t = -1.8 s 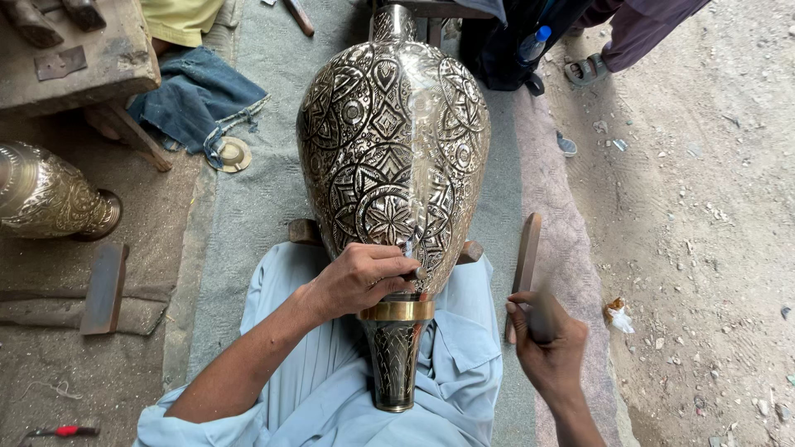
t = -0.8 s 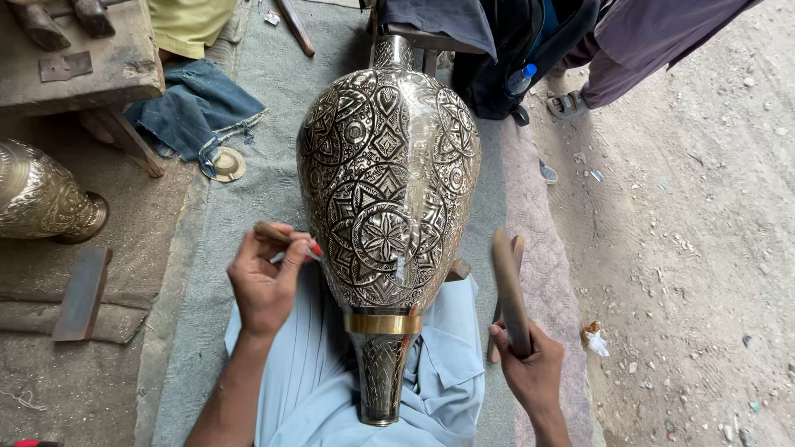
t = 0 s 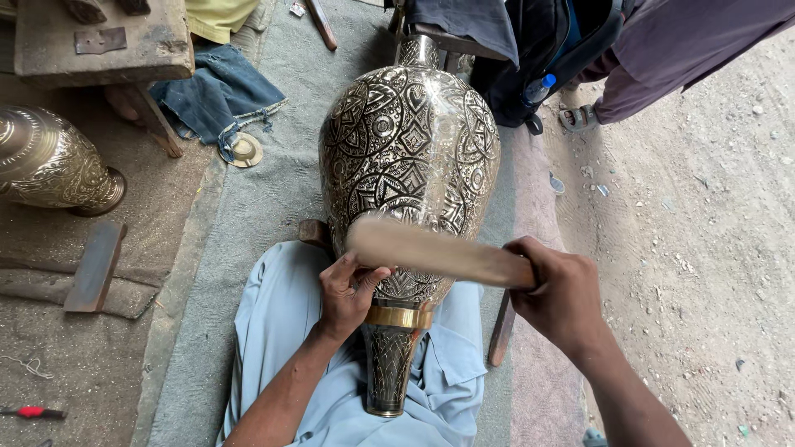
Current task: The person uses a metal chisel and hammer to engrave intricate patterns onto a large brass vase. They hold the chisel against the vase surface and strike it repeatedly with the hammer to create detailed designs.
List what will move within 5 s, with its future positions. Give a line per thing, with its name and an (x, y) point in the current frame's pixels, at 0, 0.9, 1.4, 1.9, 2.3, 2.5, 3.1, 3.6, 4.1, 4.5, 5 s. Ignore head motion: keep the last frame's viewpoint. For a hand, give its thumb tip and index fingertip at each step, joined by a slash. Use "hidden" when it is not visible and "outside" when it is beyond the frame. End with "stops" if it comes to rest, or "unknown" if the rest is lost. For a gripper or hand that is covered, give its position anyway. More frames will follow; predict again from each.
small metal chisel with red band: hidden hidden hidden hidden hidden hidden hidden hidden (341, 230) (389, 197) (393, 195)
long flat wooden hammer stick: (447, 256) (426, 257) (452, 255) (408, 263) (417, 259) (419, 261) (429, 275) (422, 284) (520, 308) (454, 281) (496, 135)
left hand: (384, 268)/(380, 255) (386, 269)/(381, 258) (389, 270)/(384, 263) (389, 274)/(386, 264) (391, 274)/(387, 261) (391, 275)/(385, 266) (392, 282)/(387, 270) (387, 287)/(385, 272) (354, 235)/(348, 225) (396, 199)/(393, 196) (406, 201)/(397, 186)
right hand: (508, 277)/(504, 255) (488, 256)/(485, 257) (508, 252)/(517, 262) (491, 263)/(479, 251) (502, 265)/(497, 258) (494, 270)/(476, 255) (506, 285)/(491, 268) (504, 302)/(490, 266) (488, 318)/(496, 303) (434, 325)/(443, 330) (531, 214)/(546, 214)

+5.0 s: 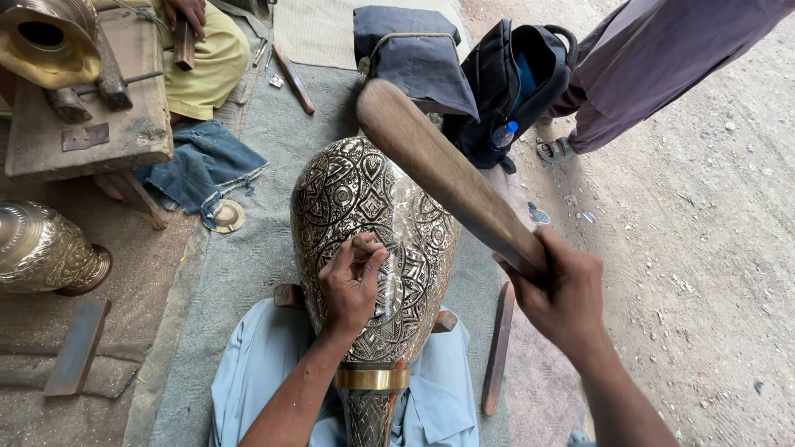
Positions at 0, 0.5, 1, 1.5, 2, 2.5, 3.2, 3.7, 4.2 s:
small metal chisel with red band: (369, 246) (366, 258) (370, 252) (375, 249) (380, 254) (387, 247) (393, 256) (399, 251) (404, 252)
long flat wooden hammer stick: (457, 184) (408, 242) (442, 245) (413, 228) (456, 249) (435, 227) (466, 258) (457, 242) (463, 253)
left hand: (382, 250)/(372, 236) (381, 251)/(376, 240) (386, 250)/(382, 242) (391, 251)/(387, 246) (395, 251)/(389, 242) (401, 256)/(396, 249) (407, 260)/(399, 253) (411, 264)/(406, 251) (412, 264)/(412, 246)
right hand: (498, 257)/(514, 255) (500, 253)/(505, 253) (517, 259)/(513, 256) (518, 252)/(513, 255) (527, 265)/(514, 257) (529, 268)/(521, 265) (537, 289)/(525, 281) stops

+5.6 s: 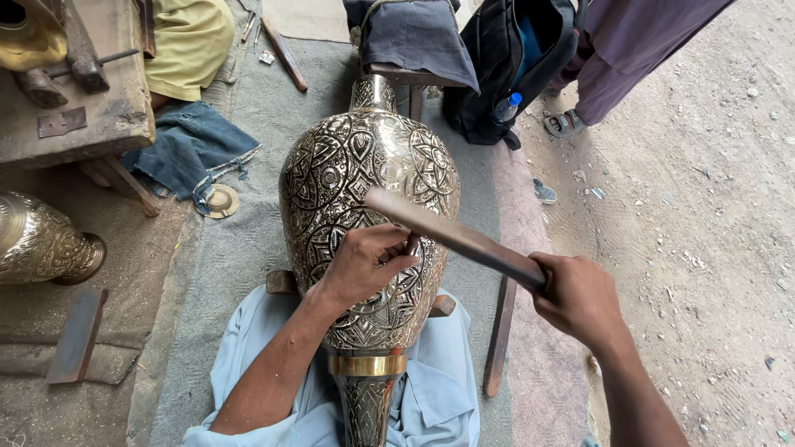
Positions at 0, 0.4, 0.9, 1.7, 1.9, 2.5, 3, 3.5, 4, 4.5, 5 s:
small metal chisel with red band: (411, 245) (412, 246) (413, 250) (419, 257) (421, 257) (424, 263) (428, 264) (428, 271) (430, 272) (431, 278) (433, 281)
long flat wooden hammer stick: (462, 241) (461, 242) (508, 226) (512, 247) (549, 227) (543, 244) (484, 266) (531, 280) (487, 281) (522, 311) (490, 293)
left hand: (418, 259)/(412, 242) (418, 263)/(414, 244) (419, 266)/(416, 253) (421, 272)/(425, 256) (421, 274)/(426, 255) (423, 279)/(432, 262) (422, 281)/(431, 265) (423, 288)/(432, 271) (423, 291)/(428, 279) (425, 295)/(437, 278) (423, 297)/(440, 282)
right hand: (518, 282)/(512, 274) (514, 285)/(509, 282) (510, 295)/(505, 287) (510, 303)/(508, 299) (506, 305)/(504, 298) (506, 314)/(506, 312) (509, 326)/(508, 319) (500, 330)/(500, 325) (496, 342)/(498, 339) (490, 342)/(495, 337) (490, 349)/(495, 346)

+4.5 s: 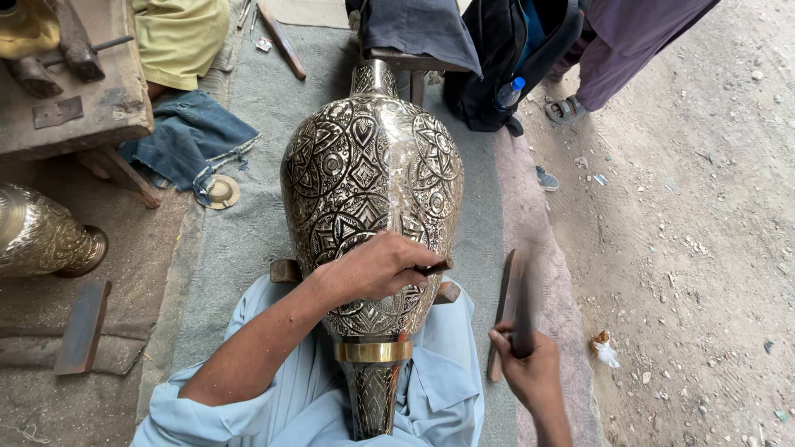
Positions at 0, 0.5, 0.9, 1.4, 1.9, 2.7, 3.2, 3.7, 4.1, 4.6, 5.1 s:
long flat wooden hammer stick: (525, 300) (493, 284) (563, 305) (506, 309) (509, 292) (478, 273) (598, 288) (471, 275) (487, 281) (498, 315) (506, 310)
right hand: (493, 332)/(498, 327) (493, 339)/(498, 335) (517, 339)/(519, 347) (496, 325)/(505, 318) (486, 325)/(495, 316) (486, 321)/(490, 312) (505, 308)/(507, 304) (487, 325)/(489, 317) (486, 335)/(491, 329) (483, 336)/(488, 331) (480, 342)/(490, 338)

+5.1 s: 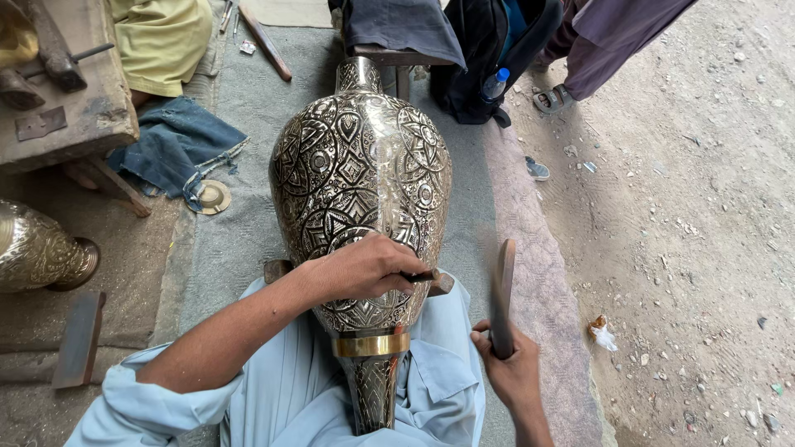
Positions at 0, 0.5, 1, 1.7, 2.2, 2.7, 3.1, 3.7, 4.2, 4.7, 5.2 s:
small metal chisel with red band: (421, 277) (416, 280) (416, 286) (417, 291) (338, 216) (342, 224) (341, 223) (345, 233) (349, 217) (349, 225) (356, 216)
long flat wooden hammer stick: (498, 302) (460, 297) (521, 314) (461, 302) (450, 261) (403, 164) (336, 182) (410, 204) (354, 191) (442, 202) (407, 149)
left hand: (412, 292)/(429, 275) (409, 296)/(429, 279) (404, 300)/(426, 283) (399, 304)/(425, 291) (351, 217)/(349, 217) (359, 224)/(348, 216) (357, 221)/(349, 217) (360, 224)/(350, 217) (363, 222)/(355, 212) (367, 222)/(362, 212) (374, 223)/(369, 215)
right hand: (474, 335)/(484, 330) (475, 333)/(480, 327) (472, 333)/(478, 329) (466, 338)/(474, 333) (488, 308)/(489, 298) (476, 209)/(470, 197) (455, 192)/(440, 169) (437, 199)/(449, 206) (465, 201)/(469, 206) (475, 201)/(482, 209) (480, 204)/(478, 203)

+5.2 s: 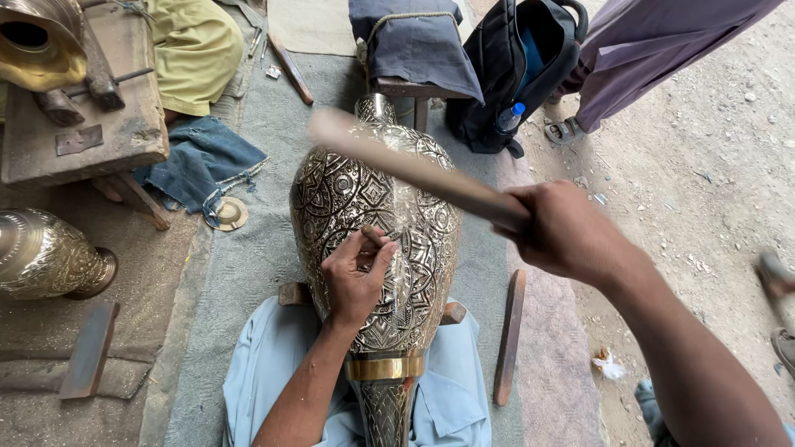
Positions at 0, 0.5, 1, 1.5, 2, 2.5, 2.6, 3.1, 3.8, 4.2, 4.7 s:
small metal chisel with red band: (375, 237) (377, 240) (376, 241) (377, 249) (378, 243) (381, 247) (382, 240) (386, 248) (393, 242) (398, 242) (407, 247)
long flat wooden hammer stick: (429, 175) (526, 134) (490, 148) (450, 229) (496, 150) (465, 230) (423, 192) (475, 237) (470, 216) (497, 178) (456, 234)
left hand: (393, 244)/(388, 236) (390, 242)/(385, 235) (392, 248)/(384, 235) (393, 248)/(386, 237) (392, 248)/(386, 229) (395, 249)/(392, 232) (397, 249)/(392, 235) (403, 250)/(398, 240) (408, 254)/(405, 244) (410, 256)/(406, 245) (414, 262)/(409, 250)
right hand: (499, 231)/(497, 230) (517, 225)/(532, 207) (477, 217)/(490, 209) (494, 233)/(486, 236) (495, 227)/(490, 210) (495, 236)/(478, 230) (498, 234)/(481, 228) (501, 247)/(484, 240) (492, 257)/(485, 253) (484, 255)/(481, 249) (499, 270)/(495, 265)

